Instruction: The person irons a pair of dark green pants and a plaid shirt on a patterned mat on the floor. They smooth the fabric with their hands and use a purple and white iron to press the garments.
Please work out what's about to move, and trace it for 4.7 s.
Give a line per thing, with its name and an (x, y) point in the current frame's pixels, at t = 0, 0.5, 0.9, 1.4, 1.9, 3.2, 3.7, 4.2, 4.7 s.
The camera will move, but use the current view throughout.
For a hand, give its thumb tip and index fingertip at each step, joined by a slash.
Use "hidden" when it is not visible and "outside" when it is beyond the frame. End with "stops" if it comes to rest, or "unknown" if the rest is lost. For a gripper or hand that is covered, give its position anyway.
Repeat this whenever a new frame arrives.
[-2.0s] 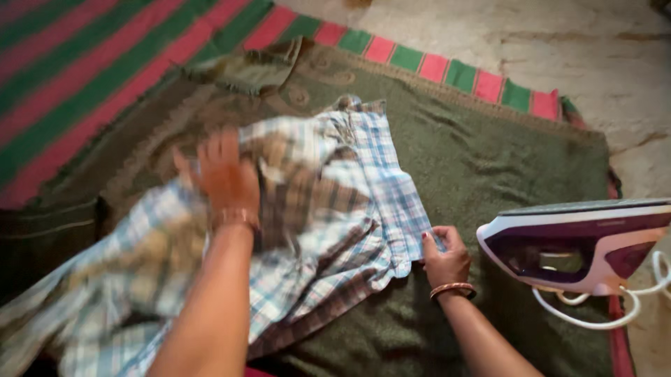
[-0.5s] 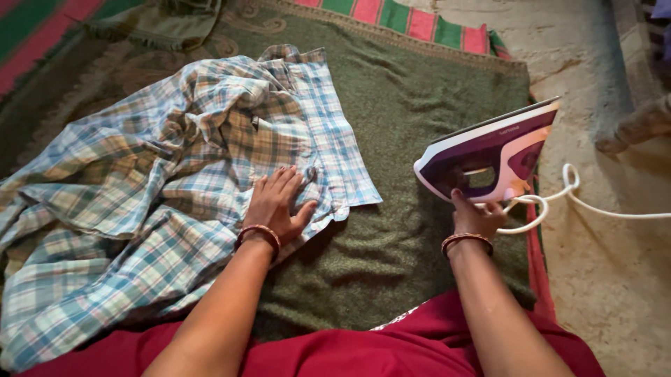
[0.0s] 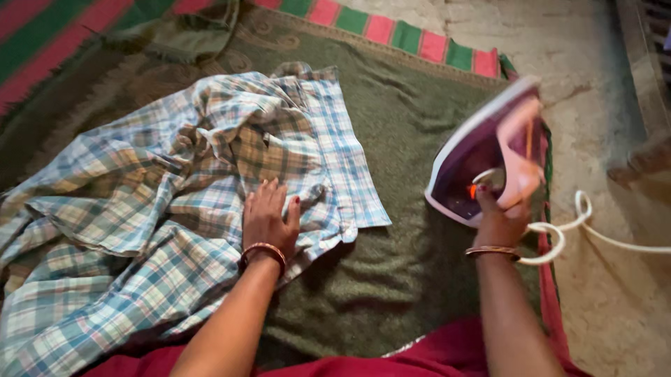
purple and white iron: (491, 159) (373, 187) (349, 147) (344, 131) (358, 166) (322, 101) (333, 145) (348, 184) (327, 121)
left hand: (294, 201)/(283, 187) (294, 200)/(284, 187) (295, 198)/(288, 187) (293, 199)/(286, 186) (289, 195)/(279, 178) (252, 179)/(236, 157) (254, 178)/(237, 156) (255, 179)/(239, 162) (253, 181)/(236, 163)
right hand: (481, 188)/(500, 179) (375, 166)/(396, 161) (351, 119)/(372, 108) (343, 102)/(364, 88) (359, 137)/(379, 124) (319, 70)/(340, 58) (337, 119)/(357, 103) (360, 154)/(378, 143) (326, 94)/(348, 81)

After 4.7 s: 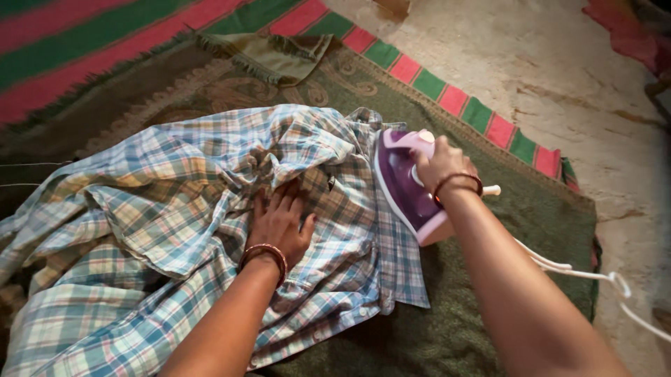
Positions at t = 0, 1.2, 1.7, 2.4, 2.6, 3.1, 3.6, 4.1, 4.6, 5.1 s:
purple and white iron: (411, 182) (430, 302) (402, 179) (402, 236) (401, 282) (394, 160) (400, 160) (449, 293) (514, 369) outside
left hand: (312, 217)/(300, 193) (318, 215)/(308, 189) (305, 211)/(295, 191) (306, 213)/(297, 190) (307, 213)/(298, 189) (307, 211)/(299, 187) (308, 205)/(300, 181) (314, 217)/(310, 198) (364, 285)/(357, 255) (381, 297)/(377, 257)
right hand: (413, 153)/(437, 147) (433, 252)/(457, 240) (412, 155)/(435, 146) (413, 201)/(435, 186) (416, 244)/(439, 229) (402, 139)/(423, 126) (407, 140)/(428, 126) (435, 233)/(456, 217) (469, 272)/(485, 255) (585, 259)/(616, 268)

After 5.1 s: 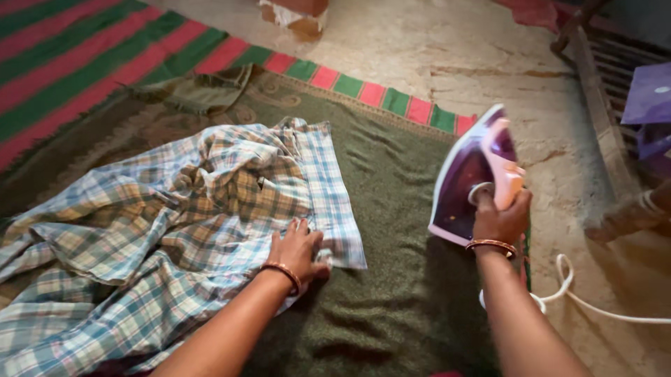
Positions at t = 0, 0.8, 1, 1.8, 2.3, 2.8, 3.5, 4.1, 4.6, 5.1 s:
blue and white plaid shirt: (183, 236) (156, 252) (151, 245) (101, 269) (134, 235) (134, 255) (215, 176) (221, 247) (246, 227) (57, 115)
purple and white iron: (478, 180) (485, 227) stops
left hand: (328, 271)/(319, 238) (292, 244)/(284, 232) (276, 262)/(270, 245) (233, 165)/(233, 172) (195, 136)/(150, 100) (260, 174)/(272, 145) outside (213, 162)/(172, 36) (223, 82)/(226, 83) outside
right hand: (483, 191)/(508, 191) (411, 239)/(415, 252) (339, 203)/(327, 207) (254, 181)/(259, 172) (244, 90)/(243, 93) (216, 119)/(258, 108) (380, 16)/(380, 30) (334, 35)/outside (394, 110)/(395, 80) (390, 78)/(391, 64)

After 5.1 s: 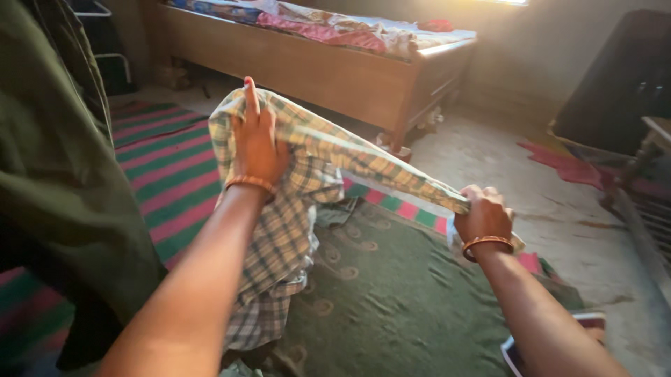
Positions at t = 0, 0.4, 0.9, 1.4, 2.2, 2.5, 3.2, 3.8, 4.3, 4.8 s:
blue and white plaid shirt: (278, 204) (237, 255) (244, 251) (261, 244) (269, 245) (275, 239) stops
purple and white iron: (561, 343) (561, 343) (561, 343) (561, 343) (561, 343) (561, 343) (561, 343) (526, 284) (470, 281) (454, 284)
left hand: (276, 141)/(272, 124) (311, 276)/(294, 269) (358, 276)/(353, 272) (364, 287)/(360, 282) (375, 283)/(375, 274) (390, 297)/(395, 291) (389, 309)/(399, 295) (393, 308)/(403, 294) (391, 315)/(400, 297) (391, 323)/(399, 306)
right hand: (463, 203)/(463, 195) (422, 281)/(426, 274) (421, 287)/(425, 280) (437, 319)/(442, 308) (412, 327)/(415, 324) (425, 313)/(432, 291) (466, 317)/(465, 318) (531, 325)/(552, 322) (478, 300)/(497, 304) (454, 293)/(479, 291)

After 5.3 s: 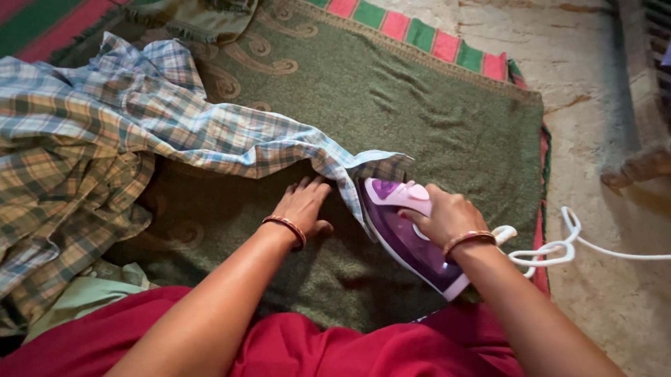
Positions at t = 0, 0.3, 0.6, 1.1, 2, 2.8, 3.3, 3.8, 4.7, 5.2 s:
purple and white iron: (414, 230) (411, 209) (406, 211) (406, 184) (390, 166) (402, 176) (397, 177) (406, 170) (391, 165) (395, 174)
left hand: (329, 227)/(328, 187) (328, 231)/(340, 168) (334, 205)/(351, 158) (346, 205)/(340, 154) (356, 203)/(344, 149) stops
right hand: (401, 213)/(426, 195) (400, 188)/(430, 175) (396, 193)/(418, 172) (404, 179)/(424, 158) (407, 172)/(425, 154) (409, 174)/(428, 155) (409, 179)/(425, 157) (421, 163)/(445, 157) (405, 157)/(427, 145) (407, 166)/(430, 152)

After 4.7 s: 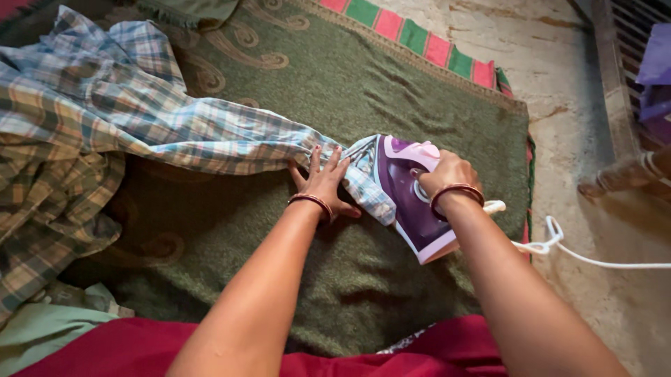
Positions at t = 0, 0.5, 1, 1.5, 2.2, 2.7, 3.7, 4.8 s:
blue and white plaid shirt: (84, 131) (84, 131) (84, 131) (84, 131) (84, 131) (32, 143) (44, 158) outside
purple and white iron: (414, 195) (420, 206) (420, 208) (465, 204) (513, 161) (533, 187) stops
left hand: (358, 220)/(347, 158) (358, 221)/(347, 158) (358, 220)/(348, 158) (354, 222)/(346, 158) (348, 221)/(340, 158) (344, 207)/(327, 161) (363, 175)/(368, 168) outside/(530, 329)
right hand: (413, 173)/(436, 161) (416, 185)/(440, 170) (413, 188)/(431, 172) (469, 182)/(484, 168) (513, 167)/(534, 171) (462, 204)/(464, 213) (389, 221)/(387, 215) (569, 360)/(561, 346)

